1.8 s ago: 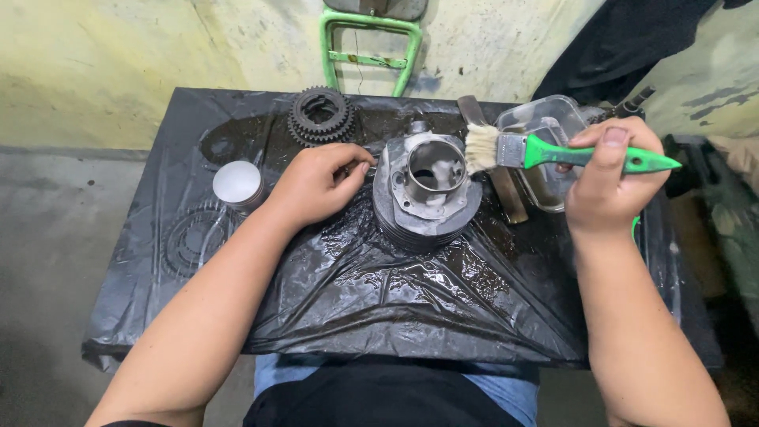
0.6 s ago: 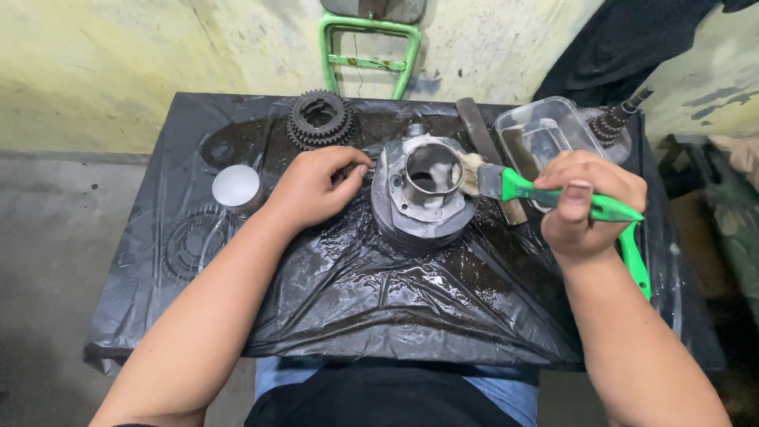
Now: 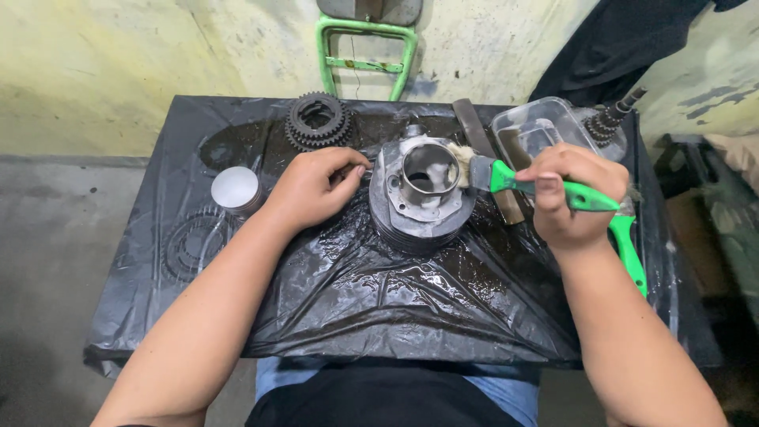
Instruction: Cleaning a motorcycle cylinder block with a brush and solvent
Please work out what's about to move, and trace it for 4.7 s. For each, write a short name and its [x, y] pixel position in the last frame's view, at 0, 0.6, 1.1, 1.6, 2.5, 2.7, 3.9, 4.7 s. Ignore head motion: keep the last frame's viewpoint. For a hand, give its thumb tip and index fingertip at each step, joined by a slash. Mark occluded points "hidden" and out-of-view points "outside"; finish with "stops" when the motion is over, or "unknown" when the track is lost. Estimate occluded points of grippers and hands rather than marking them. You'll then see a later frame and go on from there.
green-handled paintbrush with pale bristles: [517, 179] [526, 167] [507, 160] [501, 130] [428, 188] [402, 200] [314, 148] [318, 156]
left hand: [361, 172]/[367, 170] [360, 173]/[369, 169] [361, 171]/[369, 166] [357, 163]/[368, 150] [392, 202]/[399, 172] [397, 205]/[410, 198] [329, 135]/[318, 144] [341, 142]/[341, 153]
right hand: [546, 173]/[521, 178] [563, 137]/[529, 164] [538, 141]/[510, 160] [530, 134]/[514, 127] [439, 229]/[438, 208] [419, 240]/[419, 225] [531, 187]/[500, 152] [529, 170]/[497, 148]

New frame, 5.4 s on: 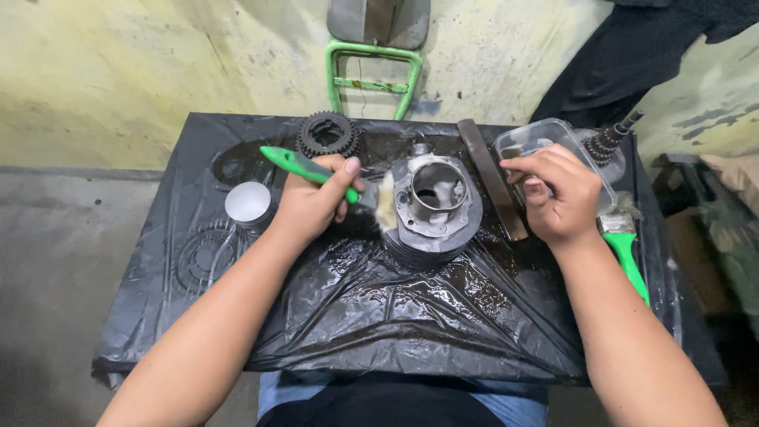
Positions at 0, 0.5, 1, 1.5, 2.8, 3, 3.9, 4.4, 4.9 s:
left hand: [354, 162]/[360, 187] [351, 156]/[361, 179] [353, 153]/[364, 176] [361, 172]/[364, 206] [365, 161]/[367, 178] [357, 161]/[362, 191] [334, 143]/[353, 163] [354, 169]/[364, 210] [356, 154]/[372, 180]
right hand: [531, 182]/[501, 167] [533, 180]/[502, 166] [534, 173]/[499, 168] [489, 175]/[481, 176] stops

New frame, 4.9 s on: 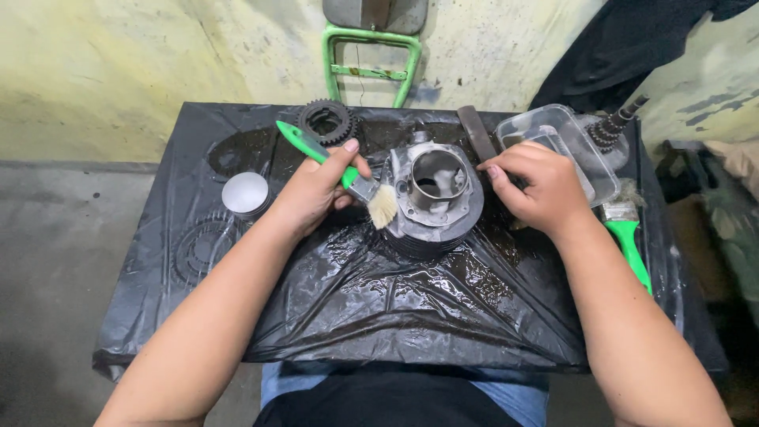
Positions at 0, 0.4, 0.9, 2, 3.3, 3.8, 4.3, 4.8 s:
left hand: [356, 143]/[373, 169] [341, 134]/[361, 150] [355, 151]/[364, 181] [355, 154]/[370, 174] [363, 154]/[371, 161] [352, 160]/[371, 131] [358, 164]/[378, 150] [348, 152]/[372, 143]

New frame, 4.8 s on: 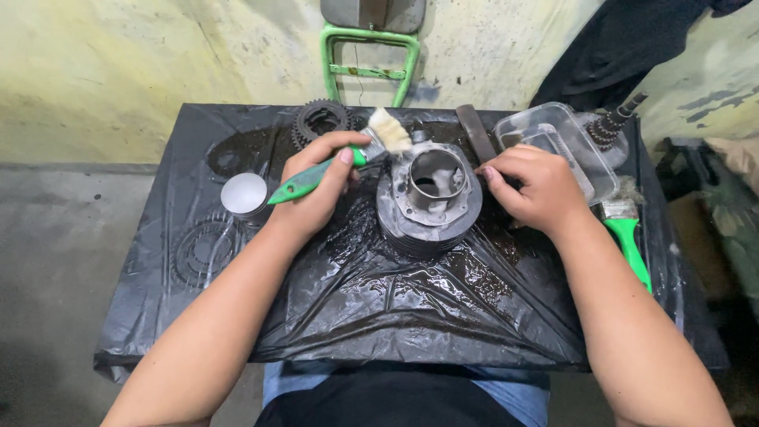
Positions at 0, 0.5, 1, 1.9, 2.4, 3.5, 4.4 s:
green-handled paintbrush with pale bristles: [344, 163] [342, 168] [353, 171] [347, 147] [355, 144] [361, 137] [380, 142]
left hand: [344, 151]/[368, 142] [346, 150]/[366, 146] [363, 156]/[378, 150] [338, 132]/[339, 140] [263, 128]/[347, 131] [333, 139]/[335, 128] [354, 147]/[361, 133]

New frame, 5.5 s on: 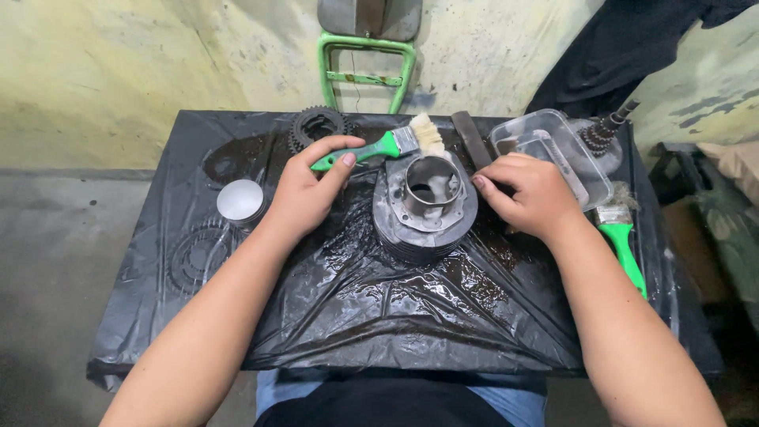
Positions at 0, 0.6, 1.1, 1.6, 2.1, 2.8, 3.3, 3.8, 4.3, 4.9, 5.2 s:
green-handled paintbrush with pale bristles: [375, 149] [371, 147] [363, 145] [345, 151] [328, 163] [333, 167] [335, 170] [331, 172] [332, 166] [336, 167] [330, 163]
left hand: [350, 158]/[360, 144] [344, 156]/[356, 141] [342, 156]/[351, 141] [302, 131]/[328, 136] [290, 125]/[314, 148] [333, 142]/[348, 159] [324, 142]/[350, 172] [329, 144]/[344, 173] [339, 143]/[346, 161] [343, 145]/[349, 166] [337, 139]/[344, 159]

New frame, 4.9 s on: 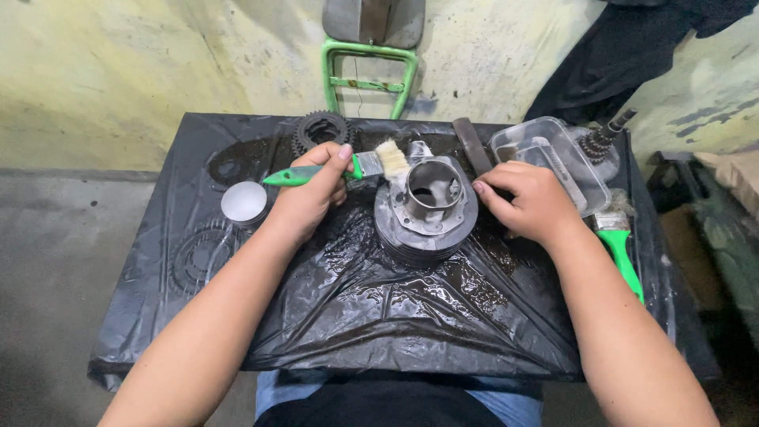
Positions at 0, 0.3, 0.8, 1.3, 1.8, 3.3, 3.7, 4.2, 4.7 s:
green-handled paintbrush with pale bristles: [340, 170] [334, 166] [343, 174] [333, 170] [332, 171] [334, 172] [335, 170] [337, 173] [341, 189]
left hand: [348, 149]/[353, 169] [342, 142]/[348, 162] [355, 155]/[356, 172] [338, 143]/[348, 169] [336, 145]/[349, 173] [341, 148]/[352, 176] [343, 146]/[352, 172] [349, 154]/[352, 177] [359, 176]/[361, 198]

